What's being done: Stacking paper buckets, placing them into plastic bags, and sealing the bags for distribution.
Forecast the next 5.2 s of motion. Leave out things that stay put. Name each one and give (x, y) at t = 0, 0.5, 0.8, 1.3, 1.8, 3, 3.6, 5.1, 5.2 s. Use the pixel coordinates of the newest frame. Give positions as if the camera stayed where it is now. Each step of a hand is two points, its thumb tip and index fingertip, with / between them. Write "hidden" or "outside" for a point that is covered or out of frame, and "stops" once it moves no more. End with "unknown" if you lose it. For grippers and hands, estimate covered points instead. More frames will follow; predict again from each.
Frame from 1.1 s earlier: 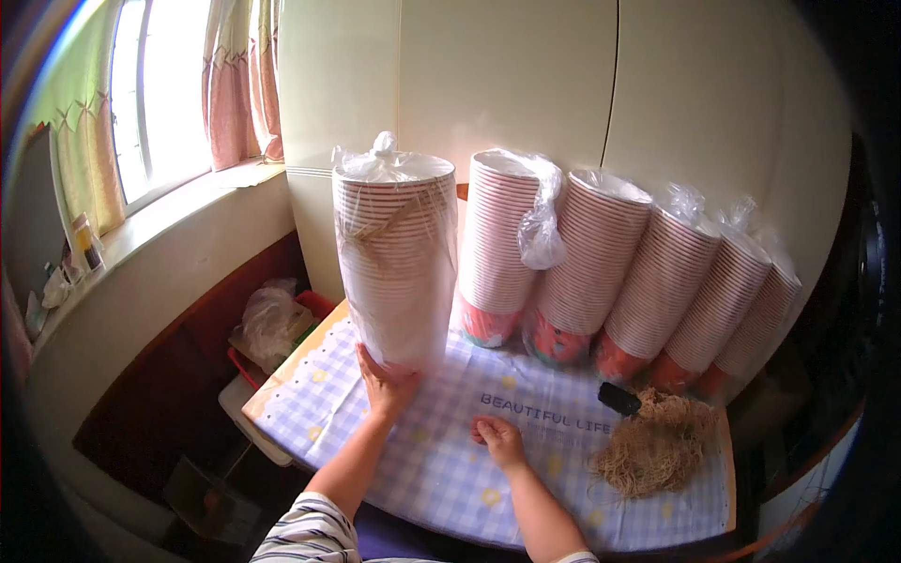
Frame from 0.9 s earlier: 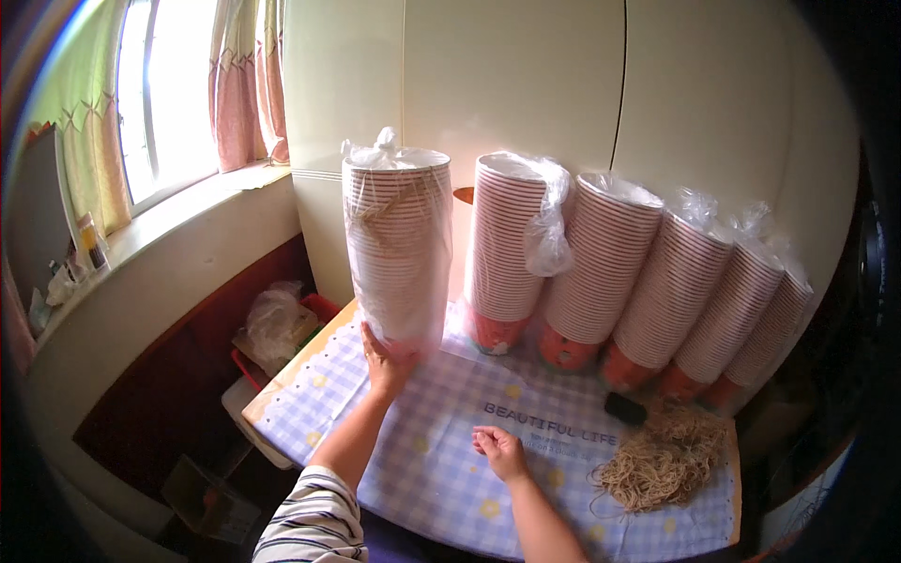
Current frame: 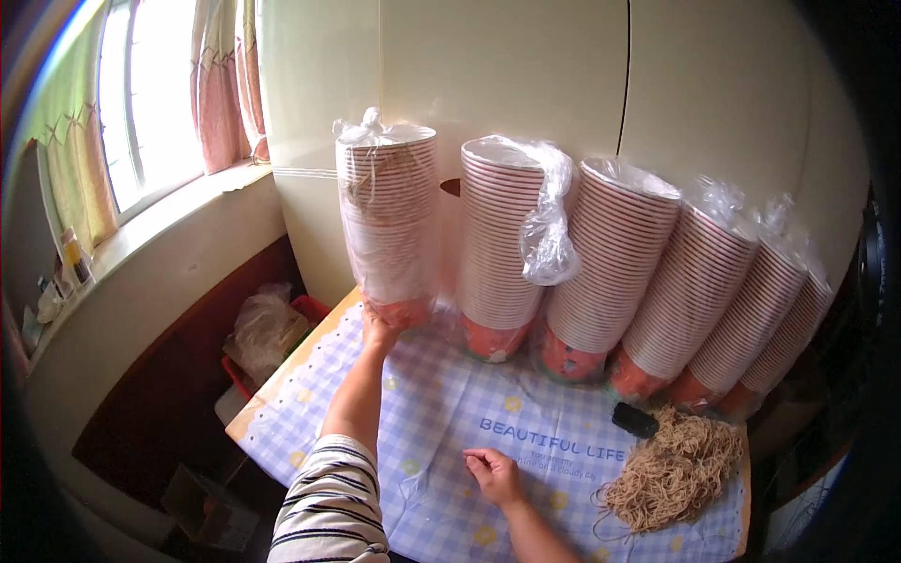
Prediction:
stack of orange paper buckets: (501, 251) (501, 251) (501, 251) (501, 251) (506, 260) (551, 340) (539, 337) stops
clear plastic bag: (543, 232) (543, 232) (543, 232) (543, 232) (550, 182) (652, 321) (684, 266) (531, 352) (528, 380)
left hand: (408, 319)/(358, 287) (420, 377)/(386, 342) (442, 433)/(424, 399) (446, 430)/(428, 398) (444, 431)/(426, 400) (440, 425)/(424, 396) (445, 340)/(440, 317) (499, 366)/(471, 308) (489, 399)/(463, 347)
right hand: (469, 458)/(465, 453) (466, 458)/(463, 452) (483, 446)/(477, 441) (507, 195)/(519, 139) (505, 201)/(510, 184) (683, 333)/(679, 301) (805, 221)/(756, 194) (591, 367)/(606, 337) (573, 388)/(587, 362)

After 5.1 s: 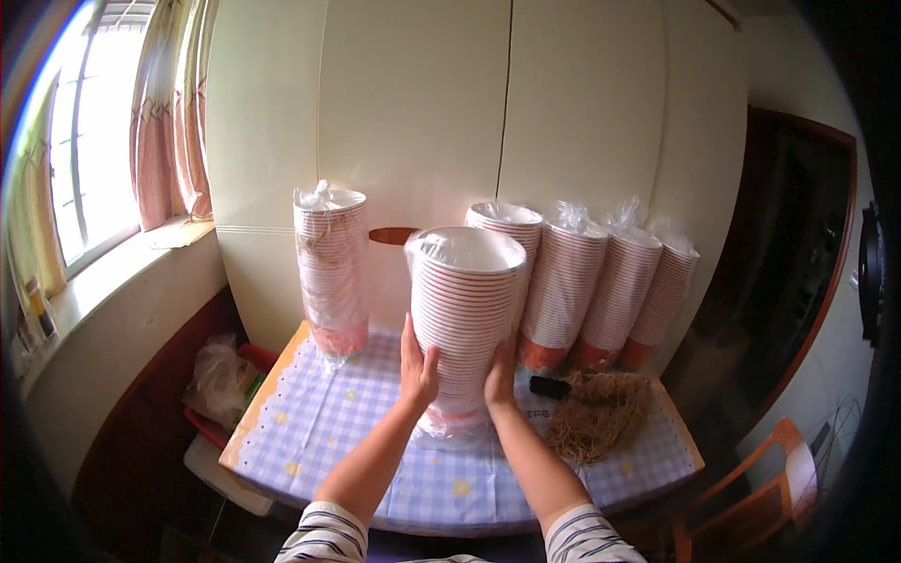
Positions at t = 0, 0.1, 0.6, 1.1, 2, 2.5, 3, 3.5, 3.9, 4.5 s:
stack of orange paper buckets: (462, 331) (460, 329) (465, 329) (464, 322) (492, 327) (536, 360) (481, 340) (468, 361) (479, 360) (478, 344)
clear plastic bag: (453, 331) (456, 355) (452, 386) (453, 441) (451, 432) (442, 420) (345, 268) (427, 242) (446, 240) (563, 190)
left hand: (435, 345)/(407, 315) (433, 374)/(405, 346) (411, 328)/(394, 303) (431, 418)/(412, 398) (428, 429)/(415, 415) (439, 418)/(438, 413) (435, 267)/(412, 250) (499, 266)/(497, 252) (511, 279)/(512, 261) (517, 164)/(518, 144)
right hand: (498, 341)/(505, 322) (491, 362)/(497, 345) (511, 347)/(516, 334) (466, 420)/(468, 408) (519, 312)/(550, 284) (607, 367)/(639, 341) (548, 409)/(537, 394) (490, 416)/(461, 419) (492, 421)/(490, 430) (597, 275)/(628, 223)

